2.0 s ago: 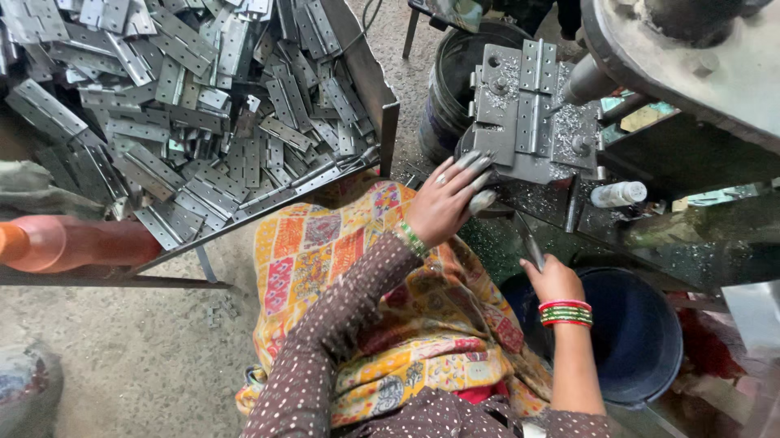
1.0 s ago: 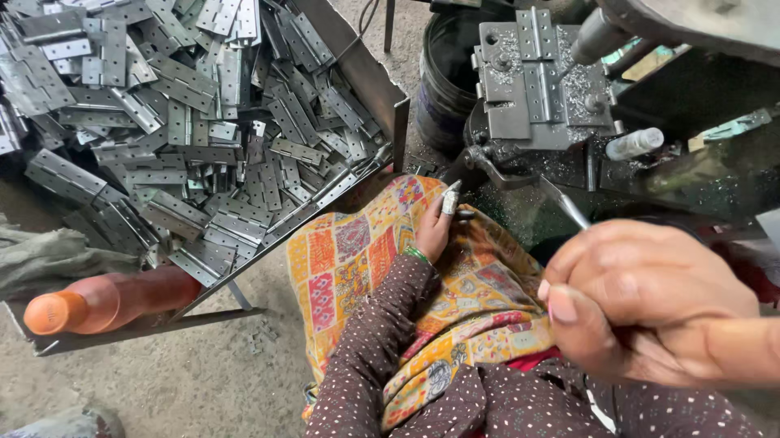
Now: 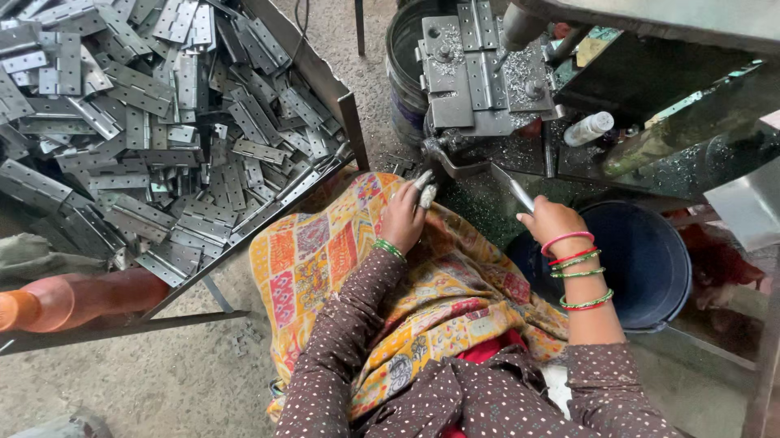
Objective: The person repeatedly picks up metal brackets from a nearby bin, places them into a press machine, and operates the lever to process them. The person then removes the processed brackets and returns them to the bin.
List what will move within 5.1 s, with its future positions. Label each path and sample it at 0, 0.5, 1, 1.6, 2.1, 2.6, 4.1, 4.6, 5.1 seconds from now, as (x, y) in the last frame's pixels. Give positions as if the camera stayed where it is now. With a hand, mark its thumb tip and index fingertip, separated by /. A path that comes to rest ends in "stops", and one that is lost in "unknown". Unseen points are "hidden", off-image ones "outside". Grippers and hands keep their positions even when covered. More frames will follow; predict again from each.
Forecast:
bent metal lever handle: (506, 180) (500, 187) (492, 197) (490, 196) (500, 186) (495, 184) (486, 196) (492, 189) (493, 181)
steel hinge bracket with holes: (485, 80) (478, 72) (478, 62) (475, 43) (489, 125) (455, 92) (476, 77) (471, 67) (473, 65)
left hand: (425, 201)/(422, 177) (476, 109)/(473, 87) (475, 106)/(472, 87) (472, 93)/(469, 86) (485, 150)/(488, 134) (477, 113)/(475, 91) (475, 107)/(470, 97) (475, 105)/(471, 98) (475, 110)/(469, 109)
right hand: (521, 215)/(541, 214) (509, 218)/(530, 220) (495, 226)/(510, 227) (492, 224)/(509, 227) (501, 218)/(523, 220) (501, 216)/(522, 217) (492, 223)/(509, 225) (499, 220)/(518, 222) (502, 213)/(524, 214)

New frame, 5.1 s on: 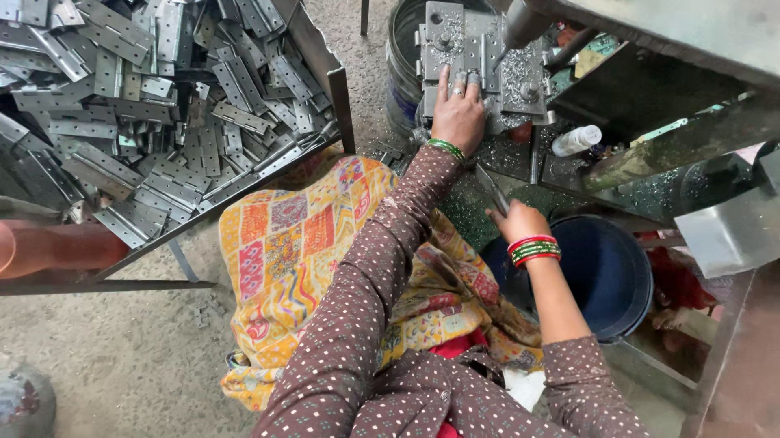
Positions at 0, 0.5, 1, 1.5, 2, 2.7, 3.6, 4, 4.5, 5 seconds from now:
bent metal lever handle: (486, 183) (487, 192) (482, 198) (486, 201) (470, 192) (479, 180) (489, 188) (485, 187) (488, 191) (475, 202)
steel hinge bracket with holes: (483, 63) (485, 59) (485, 63) (495, 48) (481, 46) stops
steel hinge bracket with holes: hidden hidden hidden hidden hidden hidden (249, 117) (454, 86) (481, 110) (480, 93)
left hand: (480, 108)/(475, 106) (484, 110)/(480, 106) (481, 111)/(478, 102) (487, 98)/(483, 100) (263, 139)/(239, 127) (211, 147)/(202, 140) (250, 134)/(234, 119) (449, 98)/(441, 79) (481, 141)/(475, 117) (473, 125)/(472, 108)
right hand: (490, 215)/(511, 219) (486, 223)/(502, 229) (479, 224)/(497, 229) (480, 232)/(494, 237) (475, 226)/(494, 236) (482, 215)/(498, 225) (489, 219)/(508, 224) (485, 218)/(505, 221) (486, 218)/(510, 224) (474, 226)/(486, 231)

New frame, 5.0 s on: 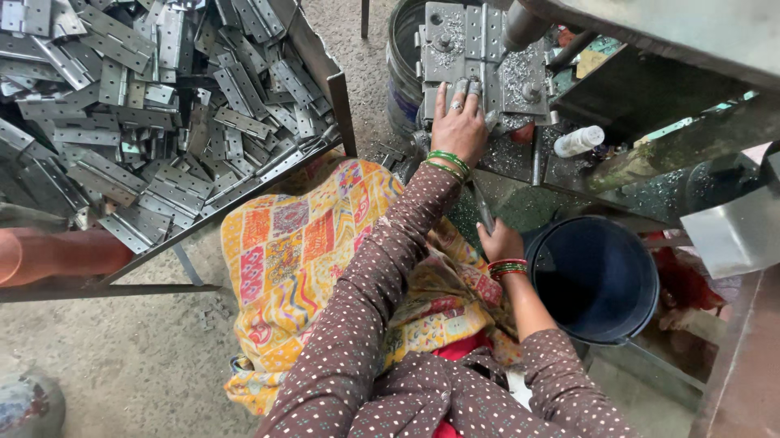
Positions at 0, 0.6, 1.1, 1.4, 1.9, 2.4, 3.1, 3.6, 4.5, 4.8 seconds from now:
steel hinge bracket with holes: (481, 89) (485, 74) (483, 64) (482, 70) (486, 51) (487, 131) (455, 91) (485, 104) (485, 77) (482, 77)
left hand: (475, 121)/(473, 104) (475, 111)/(475, 98) (477, 104)/(475, 97) (481, 109)/(476, 101) (477, 95)/(475, 90) (480, 165)/(484, 144) (457, 105)/(444, 75) (482, 130)/(477, 101) (482, 108)/(478, 100) (479, 117)/(475, 110)
right hand: (477, 223)/(489, 228) (478, 220)/(493, 226) (479, 226)/(495, 233) (481, 227)/(498, 232) (477, 229)/(491, 236) (485, 221)/(507, 224) (484, 220)/(502, 226) (486, 223)/(507, 225) (482, 225)/(496, 231) (480, 224)/(497, 226)

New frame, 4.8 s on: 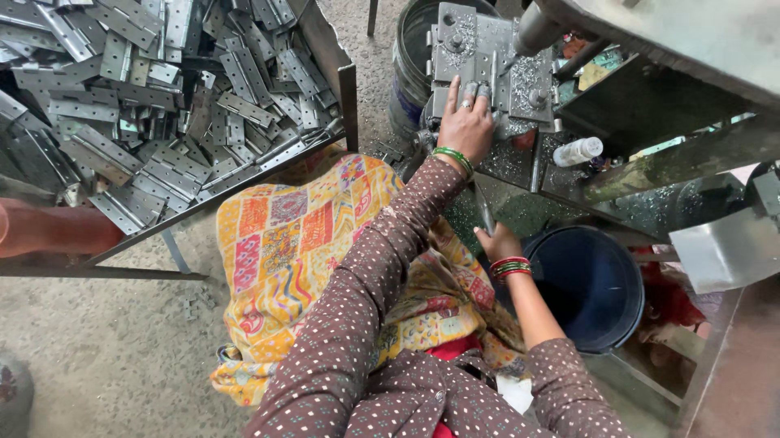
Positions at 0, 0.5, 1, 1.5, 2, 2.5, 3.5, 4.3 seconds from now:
bent metal lever handle: (480, 201) (486, 198) (481, 202) (486, 186) (481, 177) (481, 174) (488, 184) (494, 192)
steel hinge bracket with holes: (492, 79) (498, 58) (497, 46) (491, 41) stops
steel hinge bracket with holes: hidden hidden hidden hidden hidden (299, 62) (459, 100) (489, 96)
left hand: (487, 118)/(483, 111) (489, 105)/(485, 102) (492, 95)/(488, 95) (348, 132)/(337, 111) (305, 102)/(294, 90) (311, 84)/(294, 73) (462, 138)/(479, 107) (485, 120)/(481, 97)
right hand: (479, 225)/(495, 228) (475, 225)/(489, 231) (478, 226)/(493, 232) (488, 219)/(505, 234) (482, 209)/(496, 222) (480, 206)/(498, 221) (487, 211)/(504, 221) (490, 214)/(512, 220)

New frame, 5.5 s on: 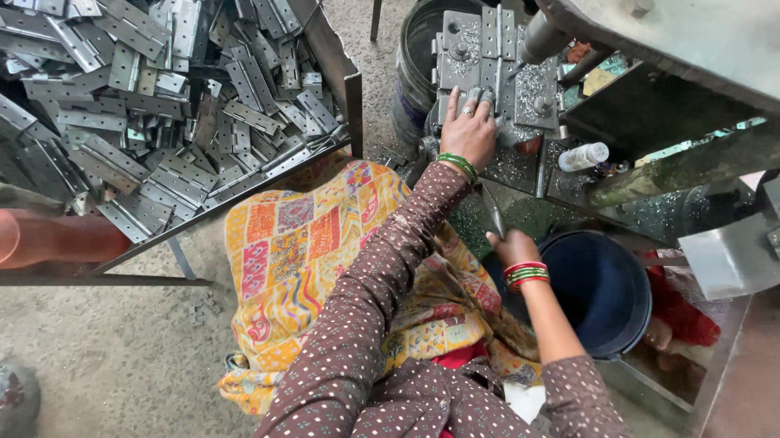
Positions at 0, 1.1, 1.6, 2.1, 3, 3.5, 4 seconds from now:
steel hinge bracket with holes: (497, 86) (498, 49) (498, 128) (475, 93) (494, 95) (494, 85) (498, 84)
left hand: (490, 122)/(489, 114) (489, 93)/(486, 94) (488, 153)/(491, 137) (479, 112)/(484, 88) (489, 127)/(486, 103) (490, 115)/(488, 106) (489, 115)/(486, 107)

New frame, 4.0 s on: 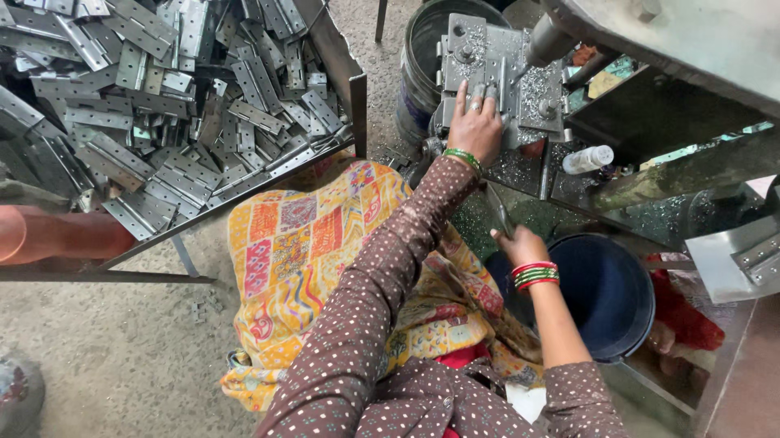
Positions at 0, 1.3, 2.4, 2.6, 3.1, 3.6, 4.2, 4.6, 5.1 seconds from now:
bent metal lever handle: (497, 204) (495, 200) (487, 191) (486, 191) (488, 194) (487, 194) (488, 199) (487, 199) (496, 198)
steel hinge bracket with holes: (502, 85) (492, 55) stops
steel hinge bracket with holes: hidden hidden (310, 81) (308, 83) (294, 115) (388, 70) (452, 97) (455, 98) (469, 90)
left hand: (493, 116)/(490, 108) (461, 139)/(467, 113) (314, 101)/(309, 97) (310, 105)/(301, 92) (297, 119)/(279, 109) (381, 95)/(364, 65) (451, 129)/(443, 90) (452, 119)/(447, 93) (469, 135)/(473, 103)

